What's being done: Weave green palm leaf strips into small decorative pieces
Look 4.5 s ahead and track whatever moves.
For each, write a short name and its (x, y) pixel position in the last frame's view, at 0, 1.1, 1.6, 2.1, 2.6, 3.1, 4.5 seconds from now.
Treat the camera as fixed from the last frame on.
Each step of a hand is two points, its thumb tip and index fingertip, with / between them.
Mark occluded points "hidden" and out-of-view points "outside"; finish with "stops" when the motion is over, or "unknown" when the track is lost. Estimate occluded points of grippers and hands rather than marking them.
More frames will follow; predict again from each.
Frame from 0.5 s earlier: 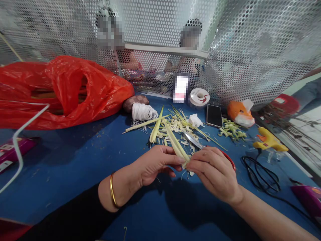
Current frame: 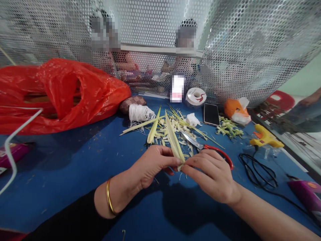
pale green palm leaf strip: (175, 143) (176, 139) (177, 141) (178, 144) (176, 137) (181, 135) (176, 139)
left hand: (186, 165)/(183, 162) (188, 162)/(185, 163) (184, 162)/(181, 162) (186, 165)/(182, 165) (189, 162)/(188, 162) (186, 157)/(186, 159) (184, 156)/(181, 156)
right hand: (188, 169)/(182, 170) (188, 162)/(188, 164) (192, 162)/(186, 166) (193, 162)/(185, 167) (189, 158)/(188, 162) (186, 158)/(186, 158) (186, 158)/(182, 159)

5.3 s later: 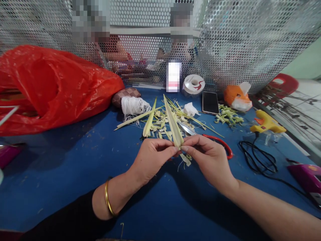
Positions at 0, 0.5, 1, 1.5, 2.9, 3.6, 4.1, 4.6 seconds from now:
left hand: (181, 149)/(184, 150) (179, 148)/(180, 151) (178, 147)/(178, 151) (179, 148)/(179, 151) (184, 148)/(181, 152) (178, 148)/(177, 153) (181, 148)/(181, 147) (182, 149)/(183, 151)

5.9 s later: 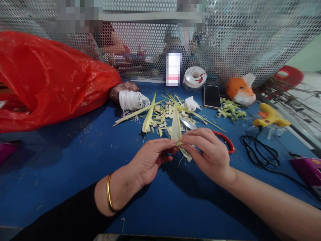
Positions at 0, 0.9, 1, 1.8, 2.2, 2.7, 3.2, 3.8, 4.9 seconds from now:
pale green palm leaf strip: (176, 127) (179, 129) (178, 130) (173, 129) (180, 126) (185, 131) (175, 128) (180, 124) (175, 137)
left hand: (179, 141)/(178, 144) (183, 139)/(181, 147) (184, 141)/(180, 149) (182, 141)/(179, 148) (185, 147)/(183, 151) (182, 143)/(183, 145) (182, 143)/(175, 145) (185, 147)/(182, 146) (185, 141)/(179, 144)
right hand: (183, 143)/(181, 144) (185, 144)/(181, 146) (185, 145)/(181, 147) (184, 144)/(181, 148) (184, 142)/(187, 140) (183, 144)/(180, 145) (181, 148)/(182, 146) (183, 143)/(182, 142) (183, 143)/(178, 144)

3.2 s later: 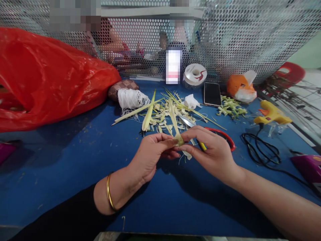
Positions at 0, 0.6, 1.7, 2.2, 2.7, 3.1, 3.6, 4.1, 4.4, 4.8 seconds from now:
pale green palm leaf strip: (175, 126) (180, 122) (175, 136) (198, 137) (195, 127) (196, 129) (192, 125) (179, 159) (170, 162) (187, 154)
left hand: (182, 141)/(175, 143) (185, 145)/(182, 144) (185, 140)/(179, 142) (183, 141)/(177, 141) (188, 145)/(178, 146) (186, 145)/(179, 146) (184, 142)/(176, 144) (183, 142)/(174, 145) (182, 142)/(174, 144) (183, 140)/(179, 143)
right hand: (181, 146)/(182, 144) (183, 141)/(181, 140) (183, 142)/(178, 143) (181, 142)/(184, 143) (183, 138)/(186, 143) (184, 139)/(186, 140) (181, 141)/(180, 141) (184, 145)/(176, 144) (182, 148)/(175, 143) (189, 141)/(178, 141)

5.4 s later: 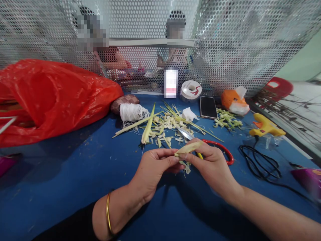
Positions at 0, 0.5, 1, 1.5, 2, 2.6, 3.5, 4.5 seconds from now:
pale green palm leaf strip: (187, 149) (188, 156) (174, 170) (188, 160) (191, 151) (190, 149) (178, 177) (187, 162)
left hand: (184, 157)/(182, 153) (185, 158)/(184, 158) (181, 154)/(180, 160) (184, 160)/(188, 155) (183, 156)/(187, 160) (183, 157)/(189, 164) (180, 157)/(176, 169) (183, 158)/(178, 158)
right hand: (181, 154)/(180, 156) (182, 155)/(177, 155) (182, 159)/(173, 153) (188, 154)/(179, 155) (184, 154)/(181, 158) (181, 156)/(181, 160) (187, 169)/(179, 164) (188, 154)/(181, 156)

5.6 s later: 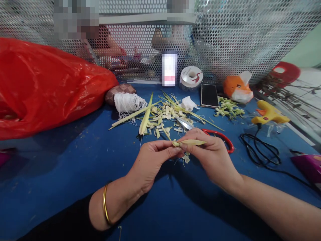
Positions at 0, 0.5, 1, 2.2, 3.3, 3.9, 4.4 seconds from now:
pale green palm leaf strip: (188, 142) (182, 143) (175, 143) (175, 143) (172, 140) (173, 142) (170, 141)
left hand: (183, 148)/(184, 146) (181, 148)/(180, 149) (184, 150)/(184, 143) (180, 142)/(182, 144) (176, 137)/(176, 137) (176, 142)/(175, 139) (177, 142)/(176, 141)
right hand: (181, 143)/(178, 146) (181, 143)/(179, 145) (181, 146)/(178, 149) (182, 143)/(181, 151) (186, 139)/(184, 138) (177, 142)/(175, 143) (176, 145)/(172, 147)

